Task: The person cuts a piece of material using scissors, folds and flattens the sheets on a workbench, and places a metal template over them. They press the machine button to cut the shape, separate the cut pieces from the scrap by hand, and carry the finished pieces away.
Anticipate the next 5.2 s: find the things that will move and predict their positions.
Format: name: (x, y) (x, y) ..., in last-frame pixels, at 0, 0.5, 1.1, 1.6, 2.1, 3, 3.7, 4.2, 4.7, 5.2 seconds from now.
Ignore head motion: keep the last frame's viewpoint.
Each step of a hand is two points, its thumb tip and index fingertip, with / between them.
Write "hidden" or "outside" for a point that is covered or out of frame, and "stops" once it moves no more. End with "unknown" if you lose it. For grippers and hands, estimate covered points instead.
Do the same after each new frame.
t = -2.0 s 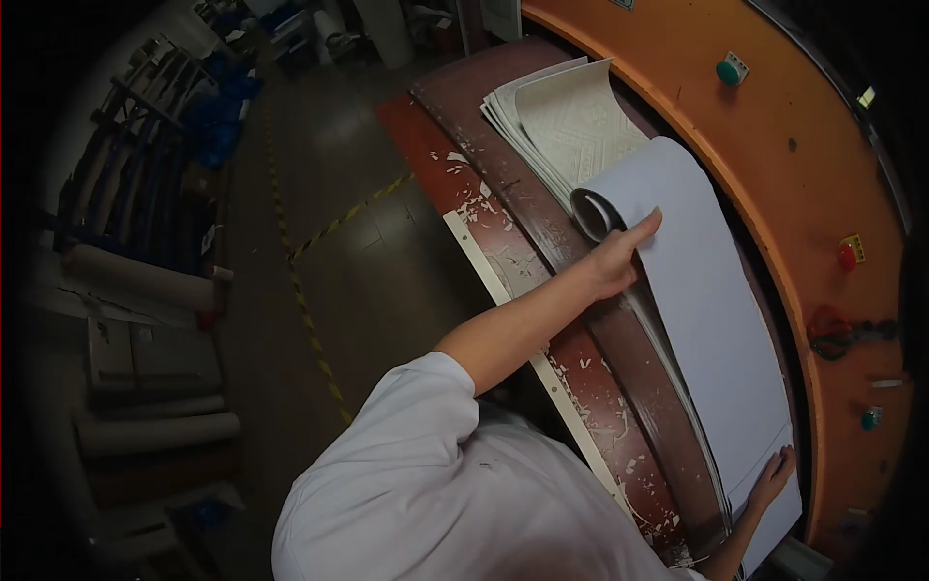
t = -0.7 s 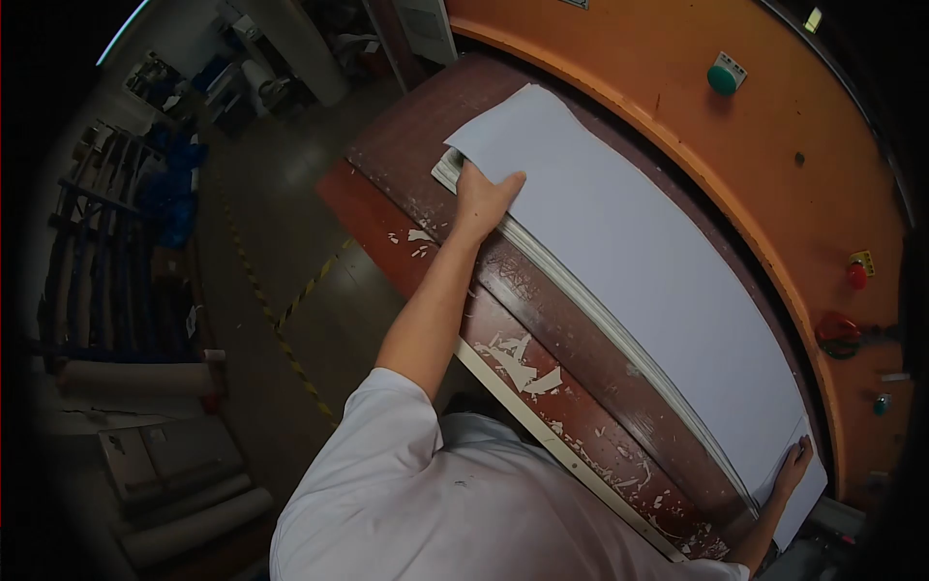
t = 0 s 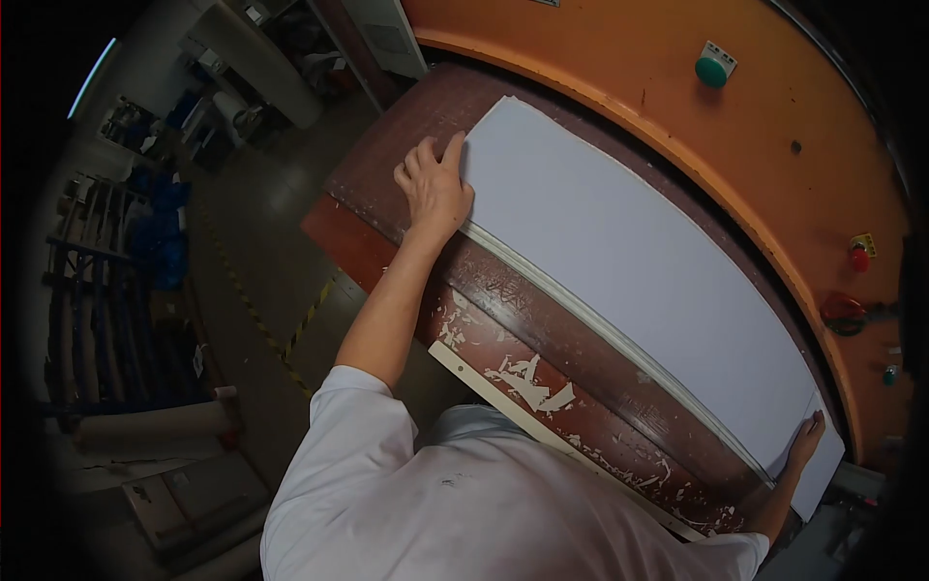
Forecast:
long white sheet: (639, 264) (636, 262) (672, 314) (698, 326) (677, 308) (665, 283) (670, 296) (706, 314) stops
left hand: (452, 170)/(454, 131) (514, 146)/(518, 128) (528, 151)/(530, 120) (524, 147)/(526, 121) (534, 166)/(515, 132) (539, 172)/(516, 134) (536, 170)/(519, 135) (644, 221)/(646, 186) (805, 467)/(814, 447) (795, 474)/(805, 455)
right hand: (812, 419)/(818, 412) (811, 421)/(819, 413) (812, 421)/(819, 416) (811, 425)/(821, 426) (811, 422)/(821, 424) (817, 423)/(828, 422) (799, 429)/(814, 427) (805, 430)/(813, 429) (823, 458)/(814, 437) (823, 472)/(835, 462)

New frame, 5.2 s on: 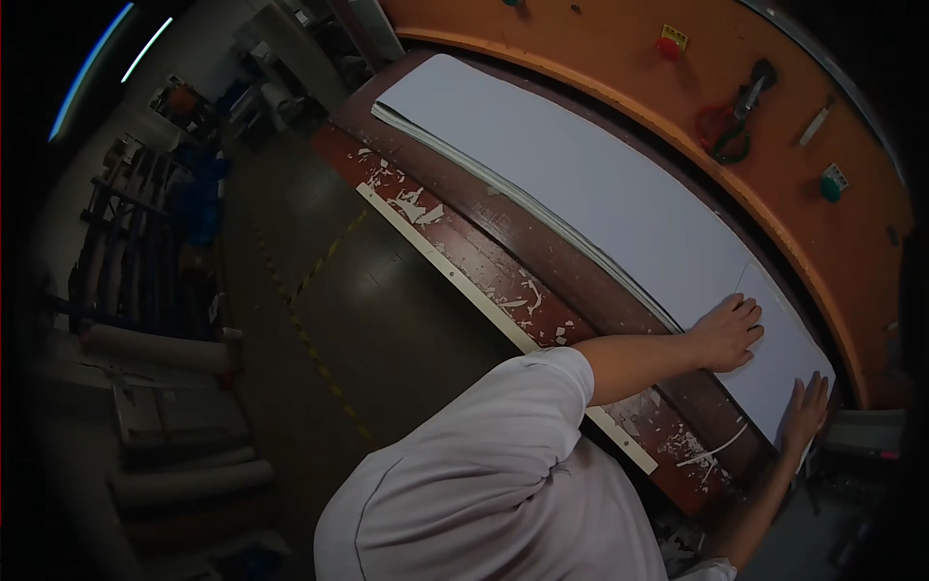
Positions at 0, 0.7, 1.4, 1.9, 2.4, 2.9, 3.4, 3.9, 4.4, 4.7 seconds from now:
tapered metal template: hidden hidden (780, 493) (781, 485) (777, 483) (763, 487) stops
left hand: (748, 359)/(756, 332) (750, 356)/(762, 331) (774, 468)/(806, 434) (772, 469)/(805, 435) (774, 465)/(807, 430) (773, 466)/(809, 428) (773, 465)/(807, 424) (772, 464)/(802, 423) (738, 418)/(766, 365) (740, 416)/(766, 365)
right hand: (803, 384)/(821, 375) (805, 415)/(815, 404) (815, 453)/(827, 443) (803, 472)/(819, 458) (799, 488)/(814, 479) (818, 485)/(829, 474) (815, 357)/(819, 342) (807, 358)/(815, 344) (808, 358)/(817, 342) (807, 343)/(817, 323)

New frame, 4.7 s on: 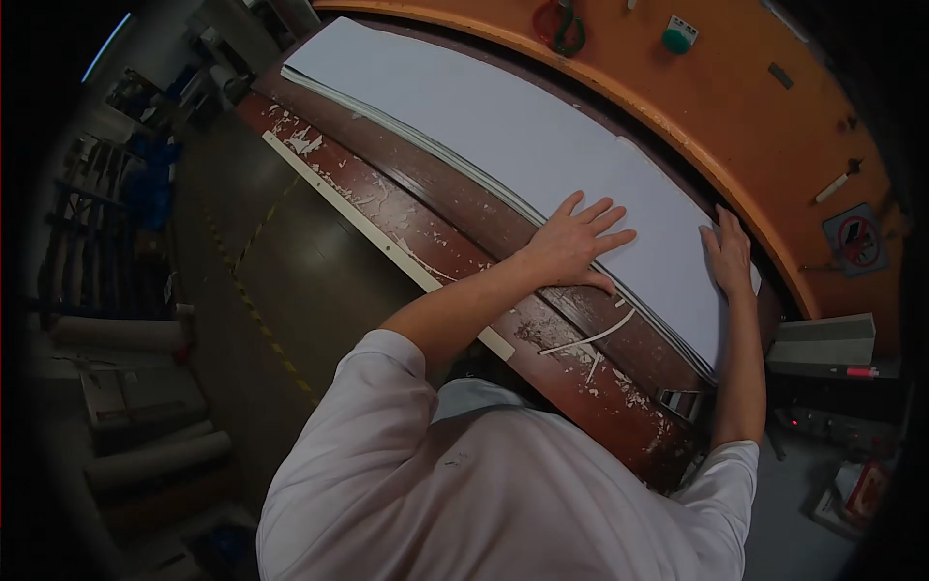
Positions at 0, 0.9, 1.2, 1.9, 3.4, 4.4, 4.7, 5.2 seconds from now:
left hand: (612, 294)/(634, 233) (551, 253)/(574, 202) (438, 106)/(411, 85) (317, 61)/(299, 73) (331, 50)/(332, 39) (594, 179)/(627, 157) (630, 261)/(656, 231) (627, 265)/(656, 230)
right hand: (704, 223)/(717, 205) (609, 142)/(622, 135) (537, 106)/(556, 90) (381, 49)/(399, 36) (353, 55)/(368, 40) (686, 260)/(720, 250) (677, 292)/(707, 282) (718, 340)/(739, 330)

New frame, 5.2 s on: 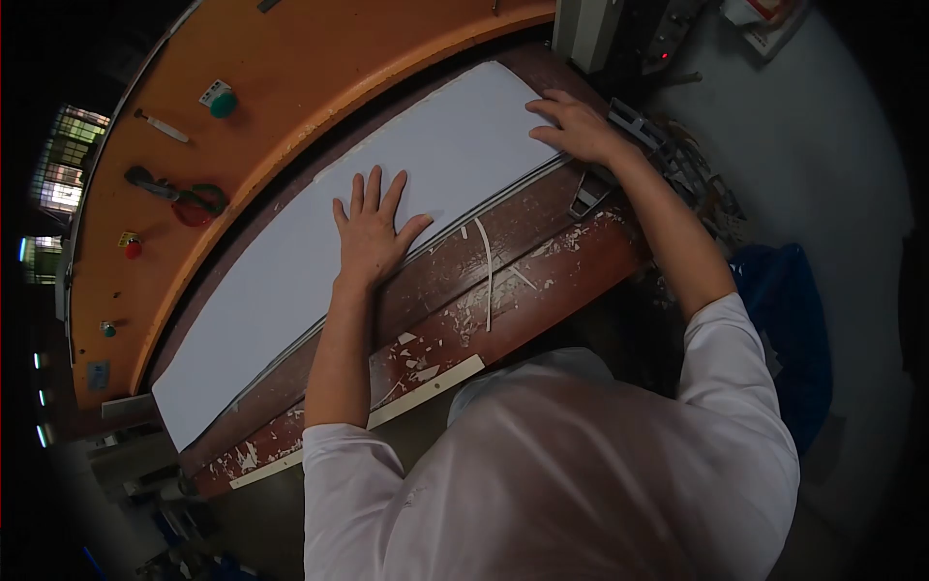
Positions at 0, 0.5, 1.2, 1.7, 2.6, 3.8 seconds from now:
short white sheet: (450, 153) (464, 134) (448, 148) (436, 155) (434, 160) (431, 162)
left hand: (425, 217)/(400, 174) (510, 206)/(479, 138) (540, 135)/(528, 120) (525, 143)/(503, 122) (348, 201)/(334, 213) (358, 204)/(310, 205)
right hand: (536, 132)/(534, 102) (547, 108)/(546, 95) (543, 91)/(549, 104) (530, 108)/(543, 114) (521, 118)/(537, 113) (525, 118)/(544, 112)

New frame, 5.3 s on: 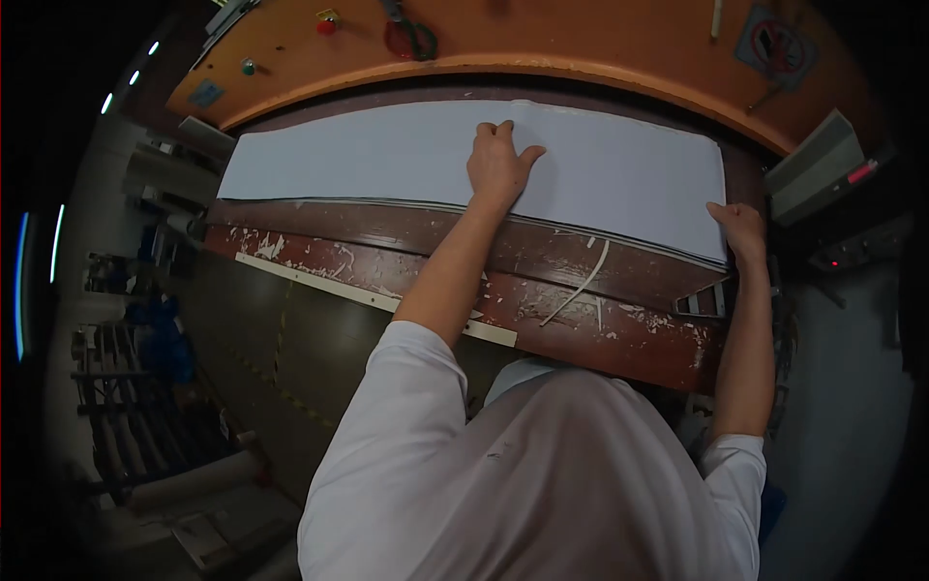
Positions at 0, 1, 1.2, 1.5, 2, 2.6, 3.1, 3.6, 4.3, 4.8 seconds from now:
tapered metal template: (708, 301) (708, 301) (708, 301) (708, 301) (708, 301) (708, 301) (722, 300) (727, 298) (642, 204) (666, 212)
left hand: (541, 151)/(508, 127) (655, 266)/(668, 212) (652, 258)/(671, 213) (653, 260)/(674, 210) (658, 259)/(670, 206) (659, 260)/(671, 204) (665, 254)/(669, 205) (614, 145)/(631, 152) (518, 133)/(563, 123) (516, 134)/(565, 125)
right hand: (710, 206)/(720, 219) (710, 208)/(722, 220) (707, 210)/(720, 221) (706, 211)/(721, 221) (672, 151)/(684, 128) (662, 146)/(671, 122) (738, 338)/(749, 267) (753, 334)/(758, 268) (674, 237)/(677, 176) (714, 205)/(714, 172)

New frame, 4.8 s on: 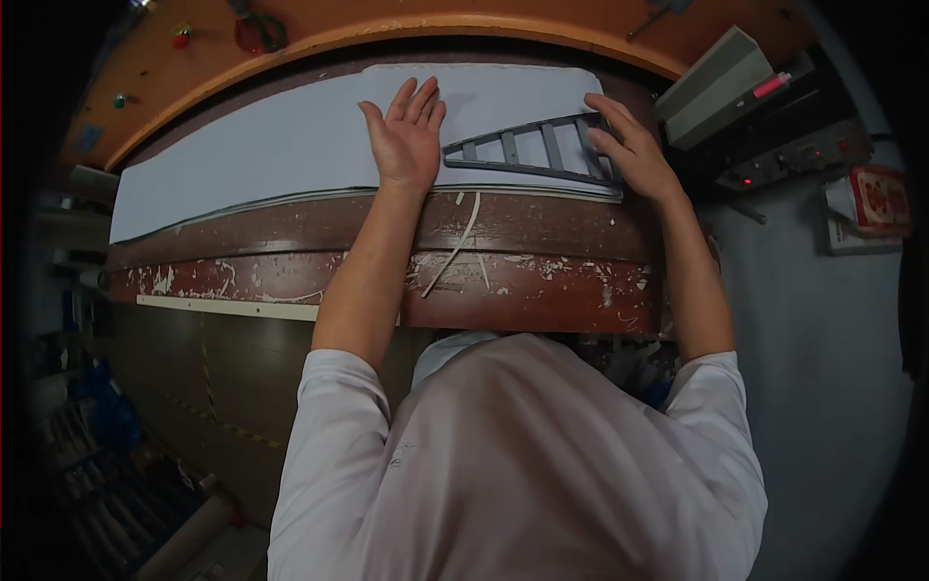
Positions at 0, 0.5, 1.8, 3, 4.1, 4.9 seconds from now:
left hand: (358, 103)/(415, 82) (496, 177)/(492, 127) (492, 172)/(482, 131) (419, 172)/(403, 134) (169, 232)/(156, 213) (144, 246)/(135, 220)
right hand: (593, 133)/(590, 100) (617, 133)/(608, 111) (609, 132)/(604, 115) (608, 130)/(604, 112) (254, 160)/(263, 153) (151, 167)/(159, 147)

